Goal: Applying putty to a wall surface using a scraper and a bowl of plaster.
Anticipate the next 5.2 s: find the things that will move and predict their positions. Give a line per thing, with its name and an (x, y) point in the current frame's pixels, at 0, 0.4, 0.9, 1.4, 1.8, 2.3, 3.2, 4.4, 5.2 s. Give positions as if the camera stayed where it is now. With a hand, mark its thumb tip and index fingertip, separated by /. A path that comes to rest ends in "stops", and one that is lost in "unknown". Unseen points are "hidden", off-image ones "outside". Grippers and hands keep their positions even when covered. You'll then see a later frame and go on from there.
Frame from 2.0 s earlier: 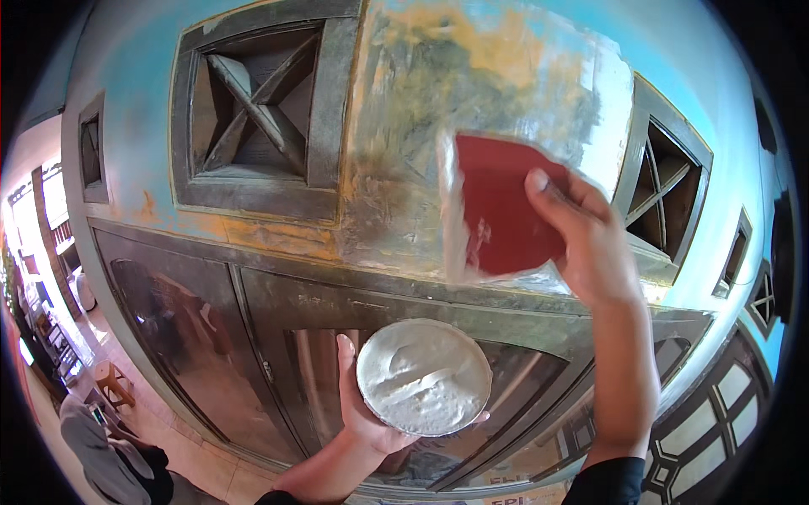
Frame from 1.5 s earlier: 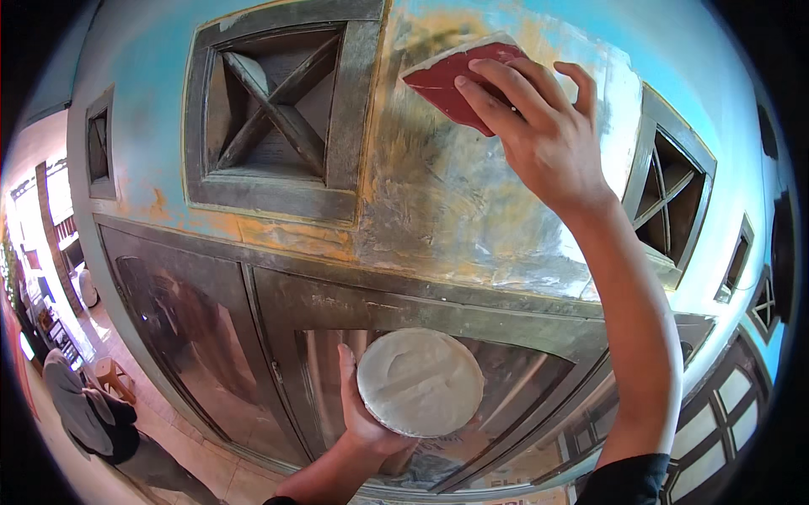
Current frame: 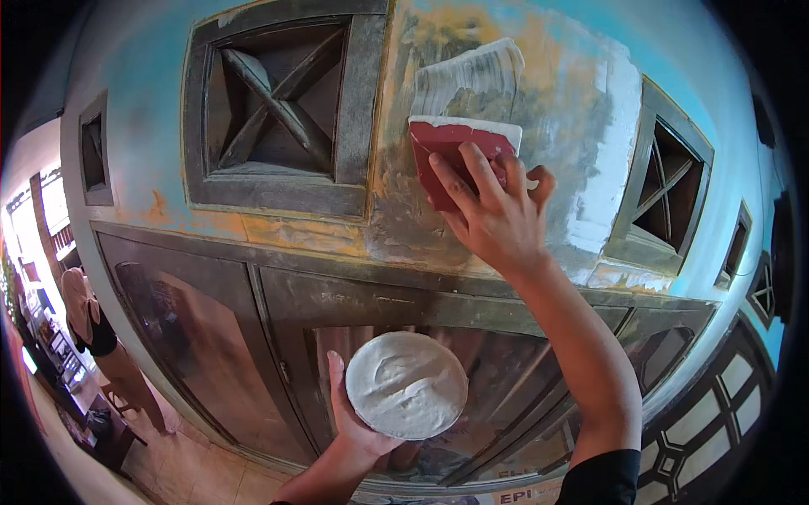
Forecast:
red plastic scraper: (463, 158) (481, 121) (468, 145) (457, 191) (450, 230) (541, 117) (533, 165) (564, 148) (525, 213)
round bowl of white putty: (406, 385) (410, 386) (405, 388) (402, 393) (401, 399) (405, 400) (427, 391) (436, 402) (436, 394)
left hand: (328, 355)/(399, 339) (331, 355)/(401, 337) (327, 359)/(398, 344) (326, 366)/(397, 348) (327, 372)/(402, 355) (328, 372)/(402, 356) (353, 364)/(425, 347) (359, 377)/(423, 360) (367, 368)/(436, 353)
right hand: (451, 204)/(438, 158) (478, 156)/(454, 114) (453, 194)/(440, 143) (438, 234)/(428, 190) (433, 267)/(421, 229) (541, 154)/(520, 110) (525, 209)/(514, 160) (559, 184)/(550, 142) (512, 253)/(508, 211)

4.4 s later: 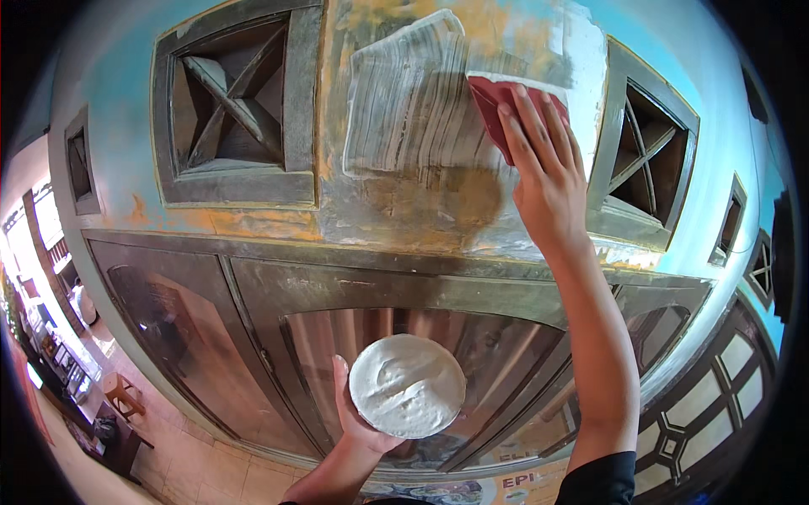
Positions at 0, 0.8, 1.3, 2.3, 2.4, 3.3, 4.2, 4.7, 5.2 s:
red plastic scraper: (518, 116) (485, 188) (473, 240) (522, 170) (539, 171) (461, 186) (560, 125) (481, 147) (473, 189)
round bowl of white putty: (407, 386) (405, 378) (401, 384) (390, 384) (392, 383) (392, 386) (389, 384) (381, 384) (379, 386)
left hand: (330, 363)/(391, 344) (336, 353)/(403, 337) (331, 357)/(399, 341) (319, 358)/(386, 341) (321, 358)/(388, 341) (322, 362)/(386, 344) (322, 358)/(388, 341) (313, 361)/(375, 344) (314, 363)/(372, 348)
right hand: (518, 155)/(501, 111) (475, 230)/(465, 188) (468, 281)/(456, 241) (539, 159)/(556, 166) (553, 162)/(568, 170) (476, 183)/(498, 194) (573, 150)/(579, 141) (487, 189)/(471, 151) (475, 230)/(466, 191)

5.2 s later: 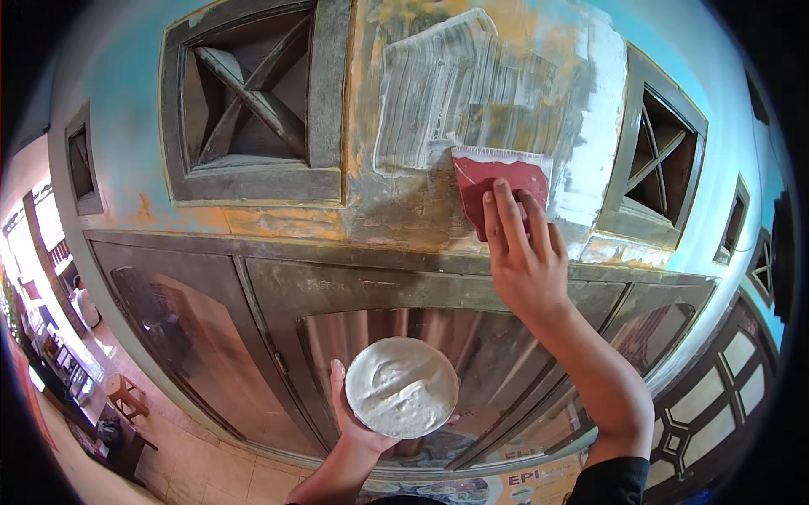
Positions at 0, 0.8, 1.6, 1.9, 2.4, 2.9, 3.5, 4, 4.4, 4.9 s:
red plastic scraper: (501, 189) (519, 133) (523, 80) (550, 27) (548, 56) (552, 66) (555, 65) (550, 138) (604, 114) (582, 54)
round bowl of white putty: (401, 388) (395, 385) (405, 382) (432, 360) (429, 327) (424, 324) (425, 329) (428, 337) (425, 344) (425, 344)
left hand: (334, 366)/(393, 349) (325, 364)/(385, 349) (330, 359)/(394, 344) (339, 332)/(413, 311) (330, 309)/(411, 274) (332, 308)/(411, 271) (338, 311)/(415, 278) (338, 319)/(415, 286) (339, 325)/(412, 291) (338, 325)/(415, 294)
right hand: (502, 230)/(494, 191) (525, 173)/(510, 124) (535, 113)/(514, 72) (562, 61)/(542, 22) (558, 92)/(539, 52) (568, 100)/(545, 66) (567, 105)/(546, 65) (557, 182)/(539, 142) (612, 145)/(608, 120) (608, 96)/(598, 51)

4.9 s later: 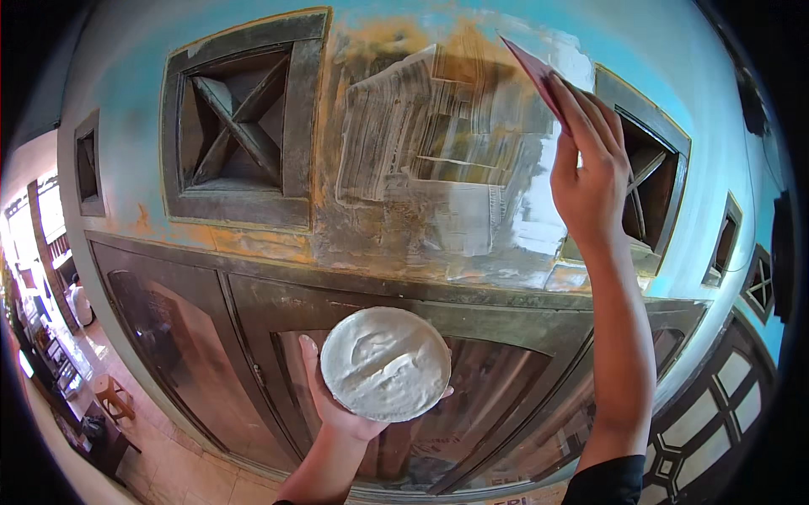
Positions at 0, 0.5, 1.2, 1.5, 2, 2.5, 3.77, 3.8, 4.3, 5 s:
red plastic scraper: (538, 81) (486, 44) (495, 84) (500, 105) (547, 122) (461, 295) (383, 377) (383, 378) (410, 379) (472, 326)
round bowl of white putty: (386, 364) (365, 362) (359, 359) (360, 362) (370, 369) (368, 377) (365, 381) (366, 382) (380, 381) (415, 380)
left hand: (305, 340)/(379, 316) (284, 344)/(343, 320) (280, 340)/(338, 317) (282, 341)/(339, 319) (295, 348)/(354, 329) (293, 356)/(349, 335) (294, 360)/(360, 339) (295, 359)/(361, 340) (308, 359)/(376, 337) (338, 361)/(406, 334)
right hand: (567, 122)/(553, 76) (503, 76)/(479, 40) (513, 115)/(488, 78) (521, 139)/(491, 100) (563, 163)/(547, 120) (461, 318)/(438, 279) (420, 406)/(386, 382) (422, 407)/(388, 383) (455, 409)/(417, 385) (503, 342)/(489, 325)

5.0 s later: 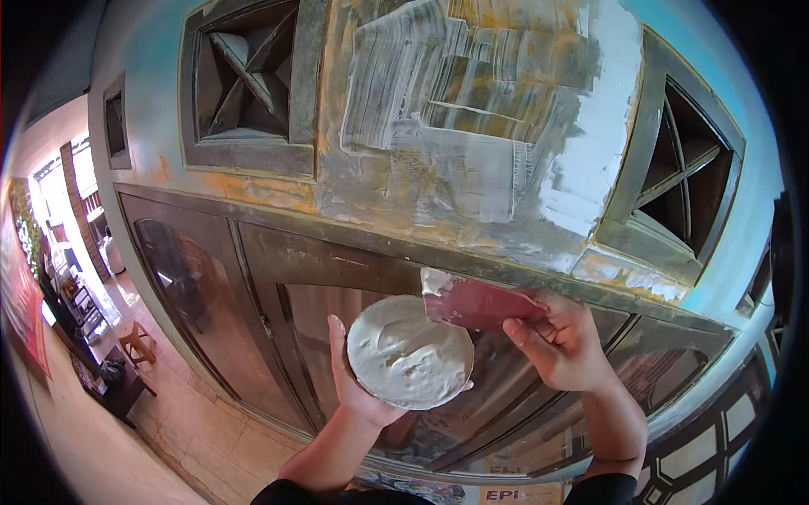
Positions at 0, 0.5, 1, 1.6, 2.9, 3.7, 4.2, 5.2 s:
red plastic scraper: (478, 303) (422, 336) (405, 342) (386, 349) (508, 71) outside outside (434, 9)
round bowl of white putty: (410, 352) (411, 358) (401, 347) (374, 347) (358, 348) (351, 350) (350, 348) (361, 354)
left hand: (333, 319)/(407, 301) (336, 322)/(413, 305) (329, 311)/(406, 298) (308, 312)/(382, 301) (283, 315)/(343, 299) (285, 318)/(346, 303) (284, 321)/(345, 305) (294, 323)/(363, 313)
right hand: (510, 327)/(497, 305) (466, 371)/(432, 341) (449, 372)/(413, 342) (432, 376)/(391, 350) (519, 126)/(520, 85) outside (425, 18)/outside (422, 62)/(407, 10)

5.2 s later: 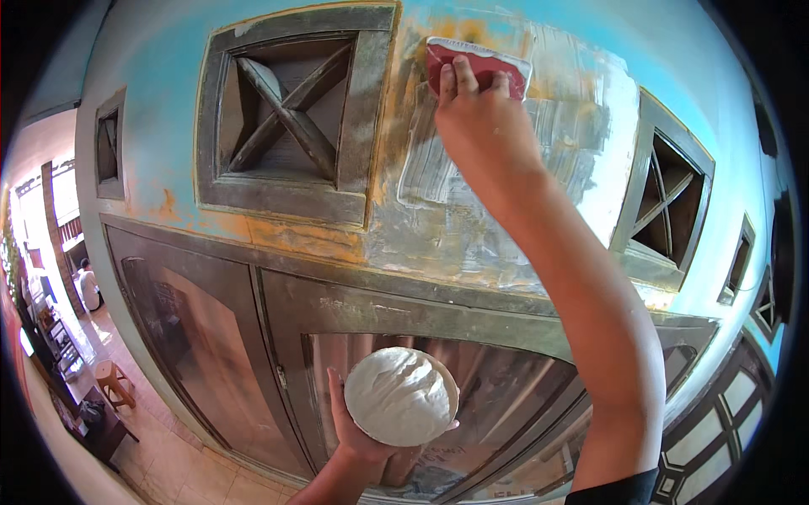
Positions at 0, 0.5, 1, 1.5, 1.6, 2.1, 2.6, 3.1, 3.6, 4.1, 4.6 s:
red plastic scraper: (477, 71) (458, 120) (461, 106) (478, 119) (474, 135) (445, 196) (477, 159) (509, 110) (454, 219) (494, 183) (536, 108)
round bowl of white putty: (401, 396) (403, 400) (404, 401) (402, 400) (403, 400) (399, 408) (401, 411) (407, 413) (404, 411) (413, 408) (414, 409)
left hand: (328, 373)/(397, 357) (329, 379)/(400, 363) (332, 377)/(401, 362) (328, 379)/(394, 361) (329, 378)/(394, 362) (327, 383)/(395, 367) (327, 385)/(397, 370) (332, 387)/(401, 371) (330, 385)/(399, 370) (341, 384)/(409, 370) (341, 385)/(407, 369)
right hand: (462, 119)/(452, 68) (440, 167)/(430, 116) (457, 153)/(452, 103) (468, 165)/(459, 115) (463, 182)/(454, 132) (441, 235)/(432, 189) (469, 197)/(459, 156) (496, 142)/(485, 100) (445, 253)/(431, 211) (479, 221)/(467, 181) (531, 141)/(523, 103)

